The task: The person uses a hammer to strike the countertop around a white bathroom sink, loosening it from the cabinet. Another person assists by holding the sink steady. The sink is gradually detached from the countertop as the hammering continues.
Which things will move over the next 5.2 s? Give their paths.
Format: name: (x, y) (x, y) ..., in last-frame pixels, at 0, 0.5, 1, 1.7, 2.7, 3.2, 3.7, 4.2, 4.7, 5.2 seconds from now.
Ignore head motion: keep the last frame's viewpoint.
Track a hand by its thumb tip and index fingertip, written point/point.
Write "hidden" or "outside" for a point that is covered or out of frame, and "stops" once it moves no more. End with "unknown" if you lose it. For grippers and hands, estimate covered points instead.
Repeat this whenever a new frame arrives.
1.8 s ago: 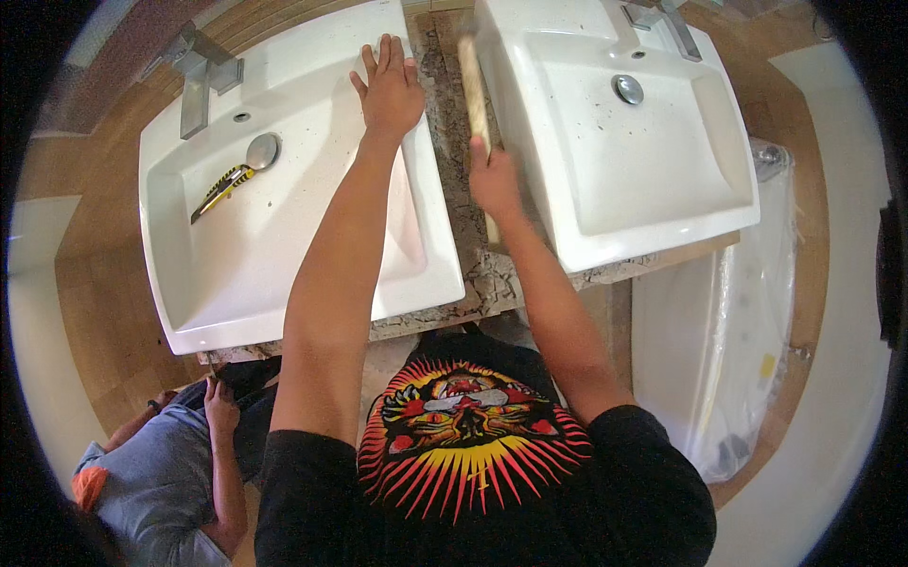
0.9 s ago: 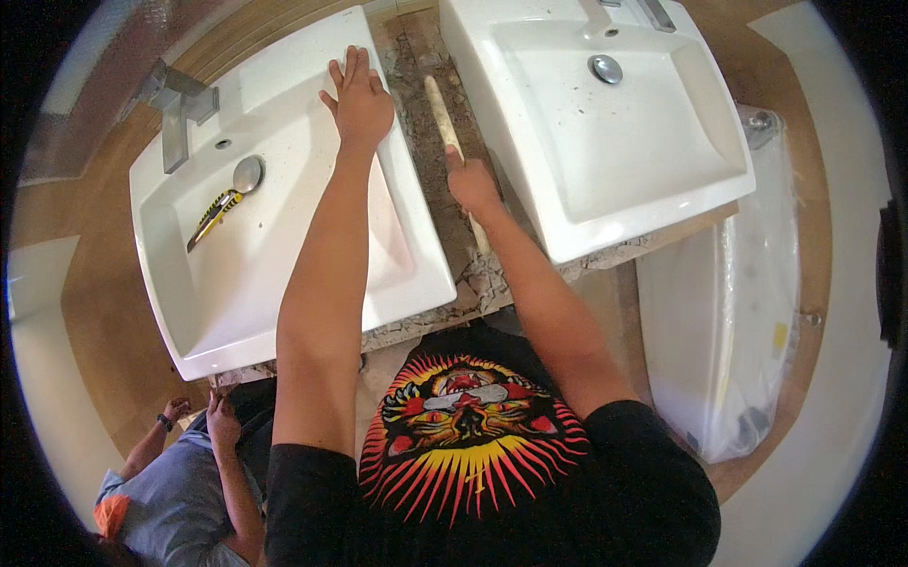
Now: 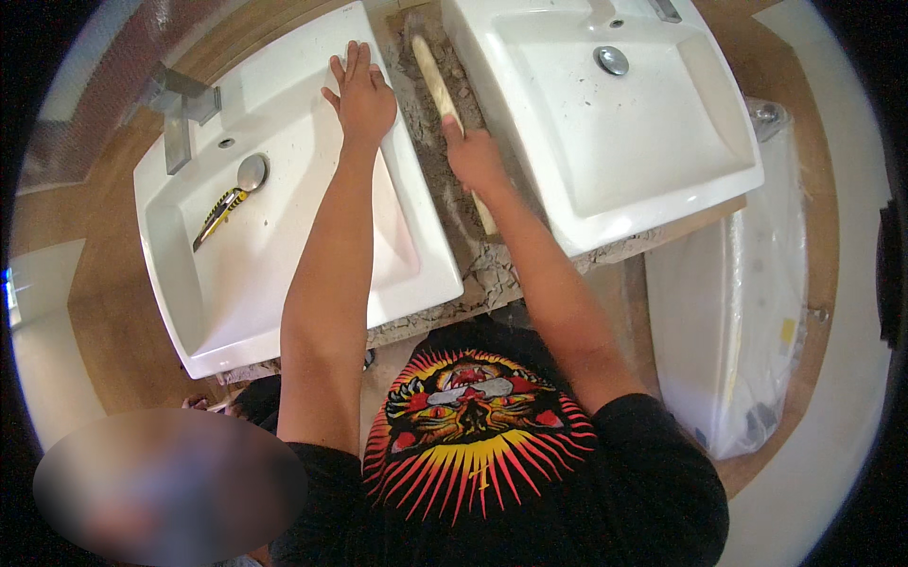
hammer with wooden handle: (448, 113) (453, 121) (466, 134) (459, 134) (464, 76) (446, 109) (451, 152) (446, 76) (460, 109) (453, 134)
right hand: (445, 116)/(453, 154) (451, 117)/(461, 161) (461, 138)/(466, 179) (458, 137)/(472, 167) (459, 88)/(470, 118) (444, 112)/(453, 155) (444, 160)/(460, 190) (444, 91)/(450, 129) (461, 115)/(469, 154) (451, 140)/(461, 176)

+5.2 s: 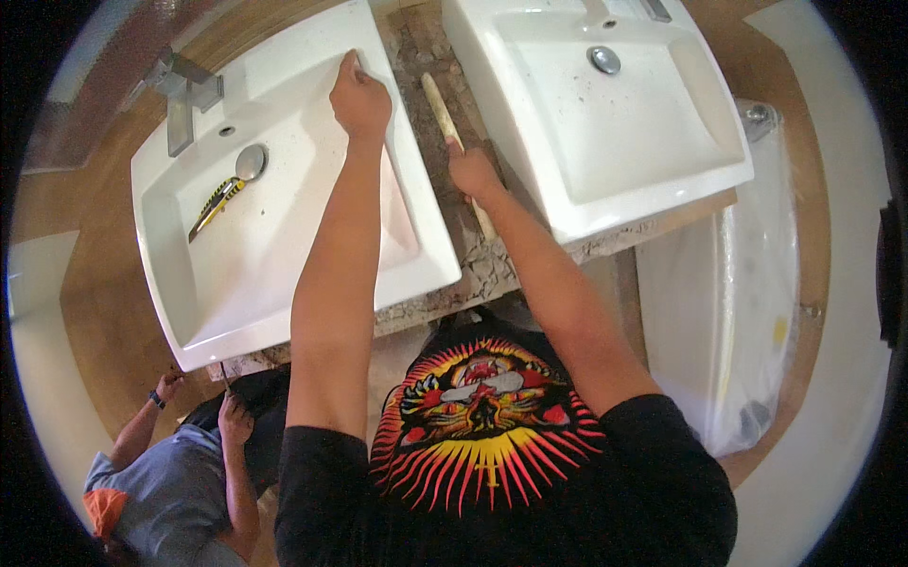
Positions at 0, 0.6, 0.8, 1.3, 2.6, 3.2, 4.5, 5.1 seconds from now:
hammer with wooden handle: (450, 133) (452, 153) (458, 135) (459, 142) (462, 173) (481, 208) (477, 173) (476, 189)
left hand: (360, 71)/(352, 51) (355, 76)/(349, 58) (360, 73)/(356, 57) (359, 72)/(354, 54) (359, 68)/(355, 56) (360, 74)/(353, 59) (409, 241)/(390, 225) (408, 239)/(391, 223)
right hand: (448, 139)/(456, 175) (452, 154)/(467, 176) (453, 136)/(470, 169) (458, 150)/(463, 182) (458, 181)/(464, 205) (482, 222)/(486, 242) (478, 176)/(483, 209) (477, 195)/(482, 227)

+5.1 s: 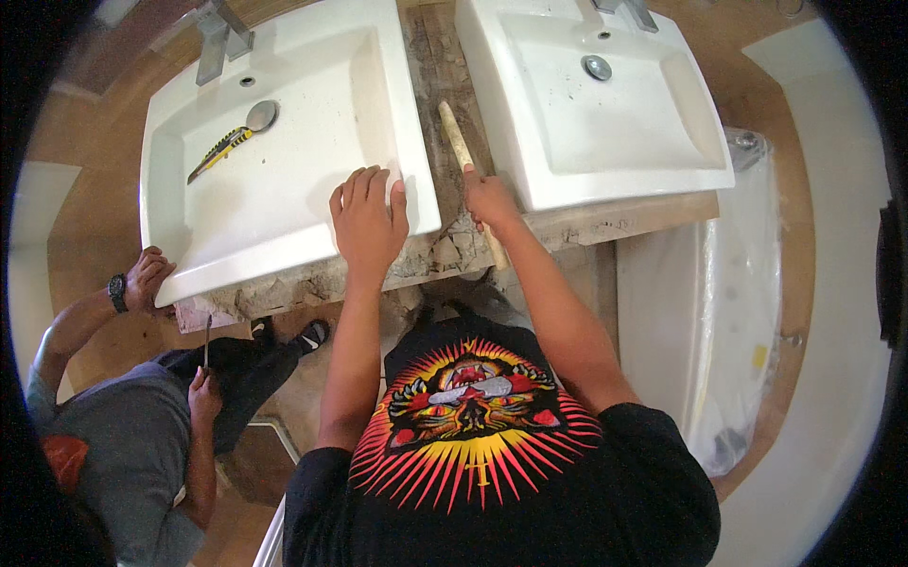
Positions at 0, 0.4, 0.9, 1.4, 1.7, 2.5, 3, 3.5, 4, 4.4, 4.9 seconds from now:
hammer with wooden handle: (465, 162) (469, 145) (480, 205) (470, 188) (467, 148) (465, 173) (473, 184) (522, 243) (586, 324) (616, 328) (618, 331)
left hand: (396, 183)/(383, 171) (399, 184)/(385, 173) (400, 186)/(386, 177) (394, 185)/(384, 175) (400, 185)/(389, 176) (411, 191)/(398, 181) (414, 283)/(400, 266) (447, 396)/(442, 395) (447, 403)/(443, 400) (469, 420)/(466, 419) (521, 439)/(516, 439)
right hand: (466, 165)/(467, 199) (467, 151)/(471, 184) (481, 213)/(488, 245) (475, 213)/(475, 220) (472, 172)/(472, 180) (474, 198)/(477, 199) (464, 203)/(474, 217) (527, 269)/(536, 272) (583, 339)/(596, 338) (619, 347)/(624, 348) (615, 342)/(619, 347)

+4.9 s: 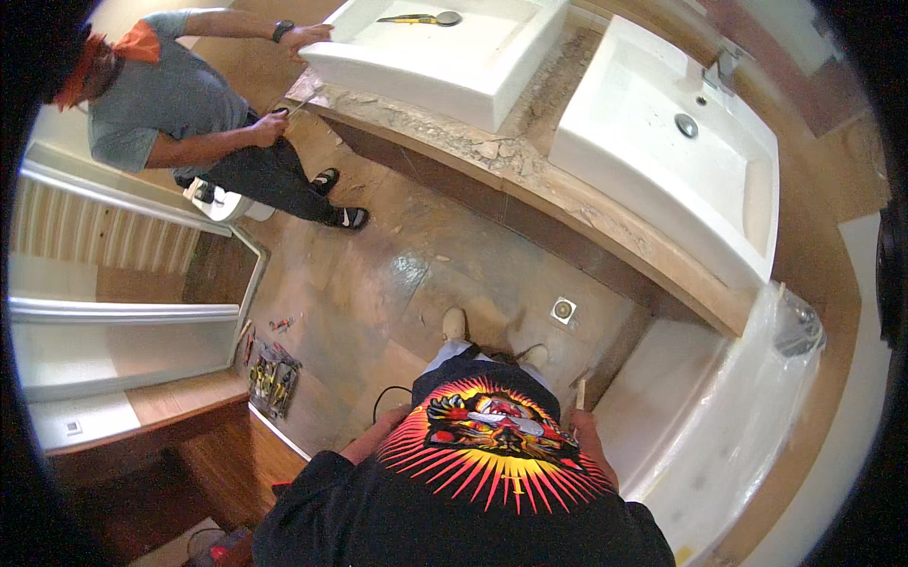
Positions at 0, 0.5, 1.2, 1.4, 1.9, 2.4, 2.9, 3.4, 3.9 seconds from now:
hammer with wooden handle: (579, 403) (580, 371) (574, 401) (569, 392) (559, 359) (563, 272) (557, 262) (567, 257) (573, 259)
left hand: (418, 415)/(414, 415) (412, 439)/(409, 439) (361, 458)/(359, 460) (353, 460)/(351, 461) (363, 452)/(361, 452) (405, 284)/(401, 276) (591, 123)/(593, 116) (597, 136)/(594, 131) (602, 122)/(618, 100)
right hand: (569, 410)/(569, 418) (572, 383)/(573, 391) (567, 411)/(570, 422) (563, 396)/(562, 411) (552, 370)/(558, 374) (559, 270)/(551, 294) (552, 260)/(544, 279) (560, 262)/(547, 279) (568, 259)/(546, 279)

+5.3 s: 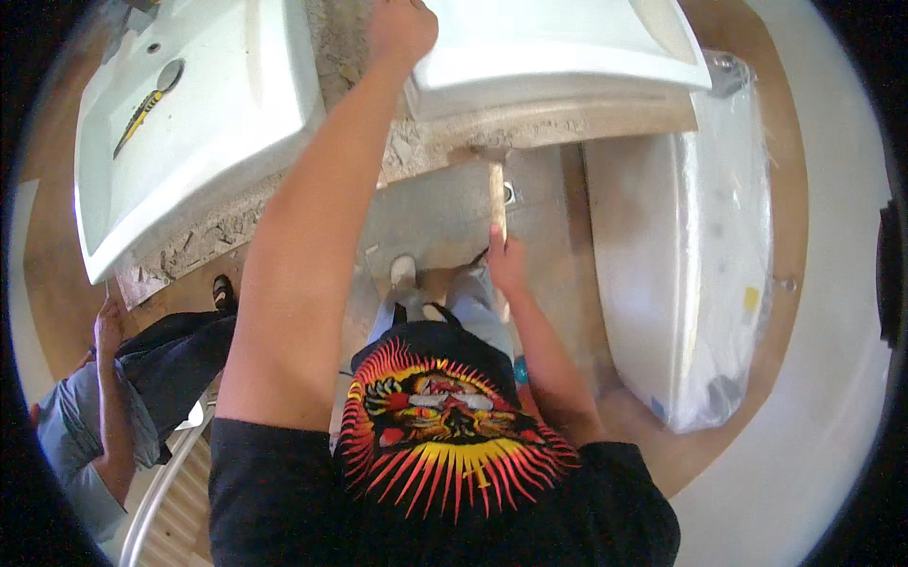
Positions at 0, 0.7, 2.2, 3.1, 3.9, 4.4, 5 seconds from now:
hammer with wooden handle: (498, 218) (523, 184) (480, 200) (470, 197) (501, 193) (485, 180) (505, 185)
right hand: (491, 213)/(494, 238) (524, 189)/(515, 215) (476, 207)/(473, 234) (471, 195)/(467, 219) (500, 200)/(490, 228) (487, 194)/(485, 221) (501, 198)/(493, 223)

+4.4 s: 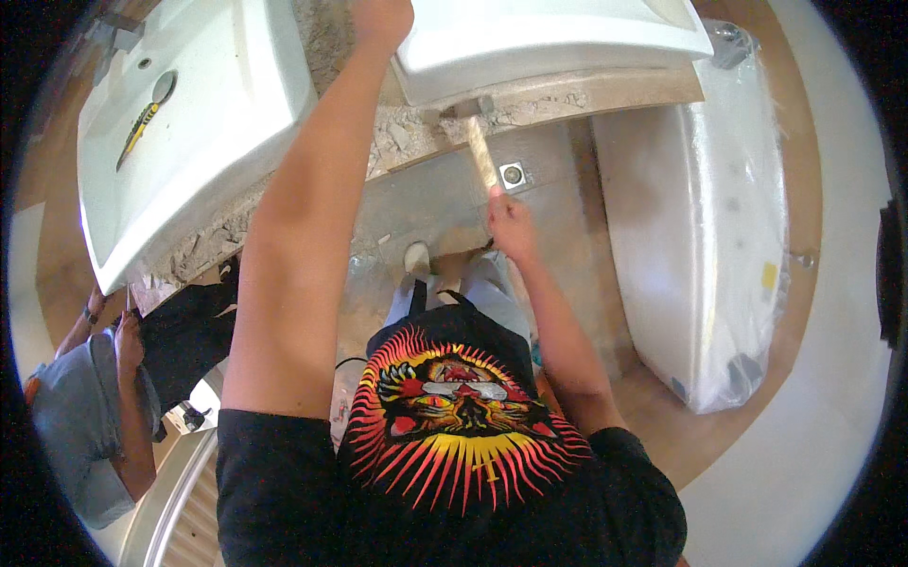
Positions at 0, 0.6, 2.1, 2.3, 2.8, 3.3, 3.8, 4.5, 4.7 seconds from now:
hammer with wooden handle: (490, 176) (510, 180) (608, 161) (615, 152) (605, 158) (743, 150) (641, 151) (624, 152) (689, 137)
right hand: (491, 189)/(491, 217) (506, 194)/(499, 219) (611, 166)/(604, 184) (617, 162)/(611, 183) (605, 164)/(601, 187) (715, 162)/(687, 152) (642, 155)/(633, 178) (622, 156)/(614, 179) (686, 148)/(668, 157)

